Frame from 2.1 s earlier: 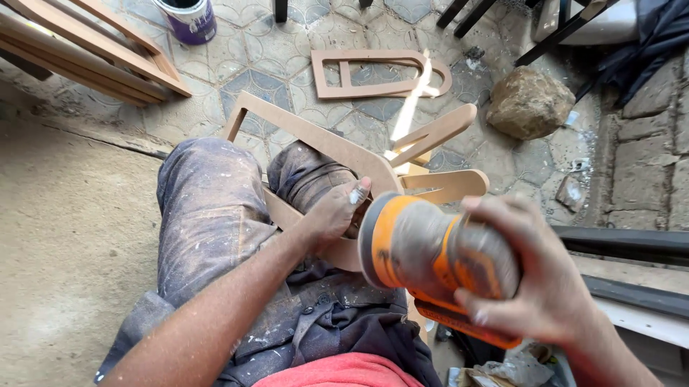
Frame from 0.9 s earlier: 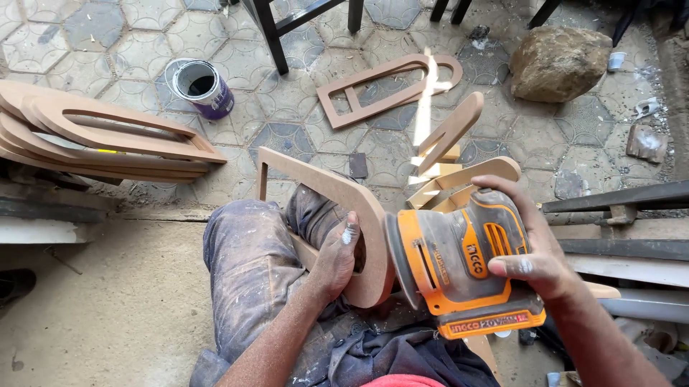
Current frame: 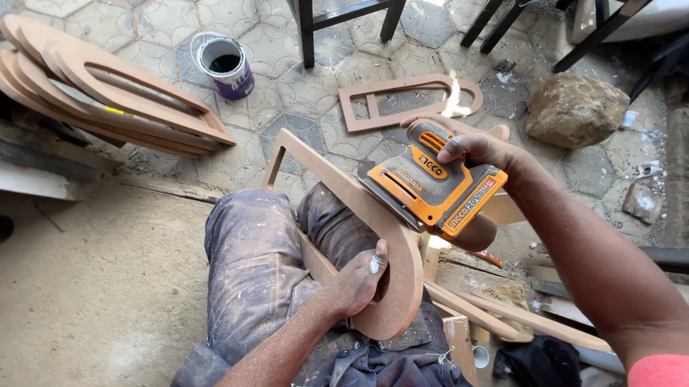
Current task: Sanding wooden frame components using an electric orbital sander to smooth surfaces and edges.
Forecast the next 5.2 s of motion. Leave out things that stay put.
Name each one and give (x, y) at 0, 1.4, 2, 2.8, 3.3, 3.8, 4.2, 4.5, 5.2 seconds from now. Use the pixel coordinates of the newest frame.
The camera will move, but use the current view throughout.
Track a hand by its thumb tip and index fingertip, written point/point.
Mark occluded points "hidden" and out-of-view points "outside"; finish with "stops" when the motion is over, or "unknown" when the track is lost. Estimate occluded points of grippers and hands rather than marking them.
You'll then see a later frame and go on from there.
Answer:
orange and grey orbital sander: (431, 183) (439, 196) (472, 240) (372, 155) (450, 220) (460, 305) (437, 201) (444, 205) (488, 271)
arched wooden frame: (353, 196) (342, 200) (332, 199) (319, 185) (332, 194) (342, 193) (353, 200) (354, 196) (358, 197)
left hand: (381, 236)/(382, 283) (381, 248)/(377, 298) (375, 238)/(370, 295) (389, 242)/(385, 290) (389, 238)/(384, 277) (387, 232)/(386, 270) (379, 232)/(370, 278) (378, 232)/(368, 275) (381, 241)/(381, 274)
right hand: (452, 158)/(416, 123) (460, 175)/(422, 129) (490, 242)/(458, 158) (372, 147)/(333, 118) (463, 226)/(426, 148) (508, 357)/(471, 258) (462, 194)/(447, 138) (472, 197)/(455, 135) (507, 287)/(476, 188)

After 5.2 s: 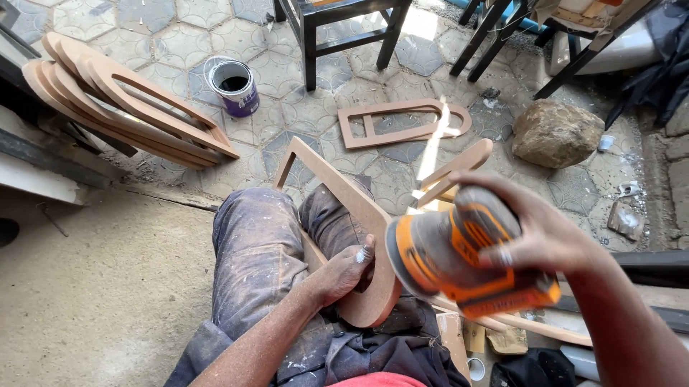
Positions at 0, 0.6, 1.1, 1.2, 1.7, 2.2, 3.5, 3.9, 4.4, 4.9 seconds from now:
orange and grey orbital sander: (463, 253) (441, 236) (458, 264) (471, 230) (419, 310) (463, 218) (396, 266) (421, 196) (381, 187) (353, 172)
arched wooden frame: (347, 196) (339, 190) (361, 185) (365, 186) (367, 196) (371, 201) (339, 177) (344, 198) (318, 211) (322, 215)
left hand: (368, 236)/(369, 270) (367, 237)/(366, 269) (372, 207)/(388, 228) (378, 213)/(396, 235) (383, 220)/(382, 246) (396, 226)/(388, 256) (335, 183)/(348, 209) (335, 186)/(361, 205) (309, 197)/(330, 210) (321, 198)/(335, 208)
right hand: (478, 263)/(450, 181) (455, 252)/(433, 172) (479, 291)/(470, 200) (481, 242)/(486, 149) (453, 367)/(417, 275) (469, 227)/(465, 138) (425, 299)/(417, 208) (427, 212)/(442, 126) (380, 196)/(392, 121) (352, 173)/(340, 117)

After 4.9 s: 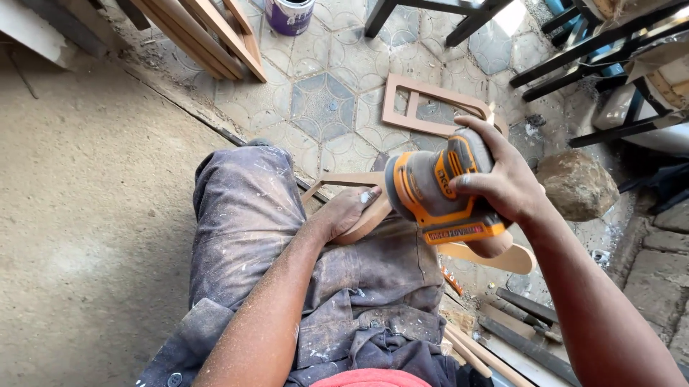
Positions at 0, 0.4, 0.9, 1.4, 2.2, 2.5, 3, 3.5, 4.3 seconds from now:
orange and grey orbital sander: (441, 188) (381, 266) (429, 164) (372, 190) (390, 170) (391, 177) (432, 157) (387, 204) (375, 222)
arched wooden frame: (368, 206) (378, 184) (365, 181) (330, 135) (341, 196) (347, 206) (366, 195) (346, 177) (366, 176)
left hand: (378, 190)/(383, 203) (379, 185)/(384, 201) (361, 172)/(367, 177) (335, 136)/(346, 146) (355, 171)/(355, 184) (365, 183)/(363, 193) (372, 169)/(375, 187) (379, 185)/(378, 201) (383, 184)/(385, 199)
right hand: (444, 192)/(451, 118) (398, 320)/(376, 218) (450, 155)/(464, 106) (384, 194)/(403, 115) (411, 185)/(393, 101) (404, 209)/(391, 122) (441, 161)/(448, 88) (402, 238)/(394, 144) (394, 261)/(377, 169)

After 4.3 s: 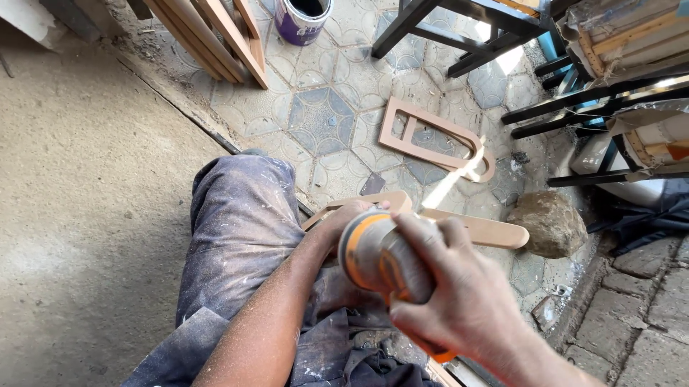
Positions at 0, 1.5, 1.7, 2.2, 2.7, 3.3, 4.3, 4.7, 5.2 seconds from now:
orange and grey orbital sander: (385, 263) outside outside (515, 377) (522, 261) (532, 321) (495, 346) outside (514, 352)
arched wooden frame: (371, 201) (378, 172) (364, 205) (372, 196) (364, 180) (368, 189) (384, 200) (456, 255) (322, 234)
left hand: (388, 213)/(387, 227) (478, 294)/(441, 292) (443, 309)/(426, 301) (428, 330)/(431, 313) (429, 335)/(424, 321) (425, 327)/(428, 313) (411, 349)/(419, 317) (517, 326)/(505, 277) (490, 266)/(463, 250)
right hand: (400, 306)/(394, 208) outside outside outside/(558, 332) (545, 255)/(514, 195) (554, 339)/(543, 263) (510, 367)/(523, 301) outside/(570, 366) (546, 367)/(571, 340)

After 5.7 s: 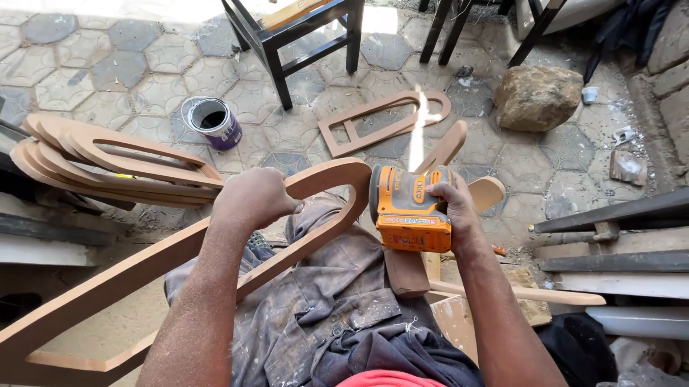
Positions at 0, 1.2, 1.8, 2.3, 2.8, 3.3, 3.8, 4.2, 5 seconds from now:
orange and grey orbital sander: (415, 204) (399, 168) (406, 205) (362, 181) (410, 214) (396, 178) (411, 184) (403, 219) (395, 219)
arched wooden frame: (183, 245) (164, 256) (262, 211) (178, 277) (180, 261) (179, 271) (171, 259) (255, 222) (174, 213)
left hand: (290, 208)/(278, 202) (274, 225)/(260, 215) (265, 232)/(251, 227) (290, 250)/(279, 236) (276, 244)/(277, 233) (284, 254)/(282, 238) (275, 244)/(265, 240) (264, 244)/(259, 237) (272, 202)/(263, 200)
right hand: (432, 191)/(443, 173) (406, 166)/(394, 101) (421, 192)/(405, 166) (370, 178)/(333, 100) (430, 198)/(419, 174) (409, 160)/(366, 107) (420, 160)/(389, 139) (420, 199)/(395, 175) (394, 240)/(414, 179)

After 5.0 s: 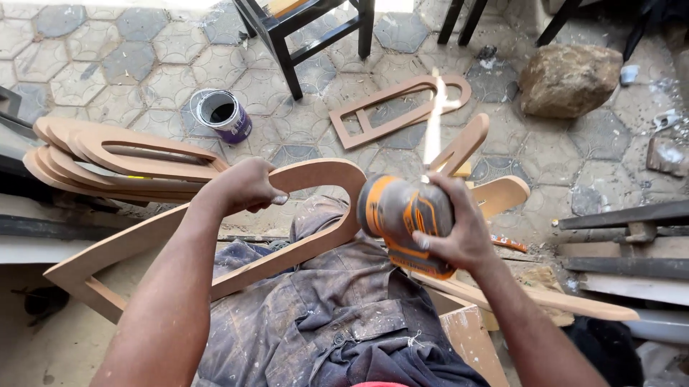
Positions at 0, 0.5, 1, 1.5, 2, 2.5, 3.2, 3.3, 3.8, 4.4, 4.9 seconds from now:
orange and grey orbital sander: (407, 217) (408, 172) (425, 196) (419, 178) (410, 164) (427, 202) (416, 229) (418, 230) (421, 172) (404, 176) (340, 192)
arched wooden frame: (183, 217) (190, 246) (188, 263) (195, 272) (187, 262) (194, 261) (184, 241) (182, 240) (195, 245) (180, 281) (169, 307)
left hand: (281, 202)/(272, 200) (293, 223)/(288, 219) (286, 239)/(280, 230) (291, 253)/(286, 244) (286, 242)/(271, 236) (279, 236)/(273, 226) (278, 228)/(269, 223) (280, 227)/(271, 221) (293, 224)/(286, 217) (275, 233)/(254, 226) (260, 255)/(250, 246)
right hand: (407, 239)/(428, 174) (410, 175)/(404, 94) (440, 175)/(423, 149) (424, 157)/(415, 114) (429, 155)/(417, 99) (439, 197)/(422, 194) (426, 209)/(409, 210) (425, 207)/(408, 209) (417, 160)/(422, 103) (398, 174)/(422, 101) (345, 197)/(342, 104)

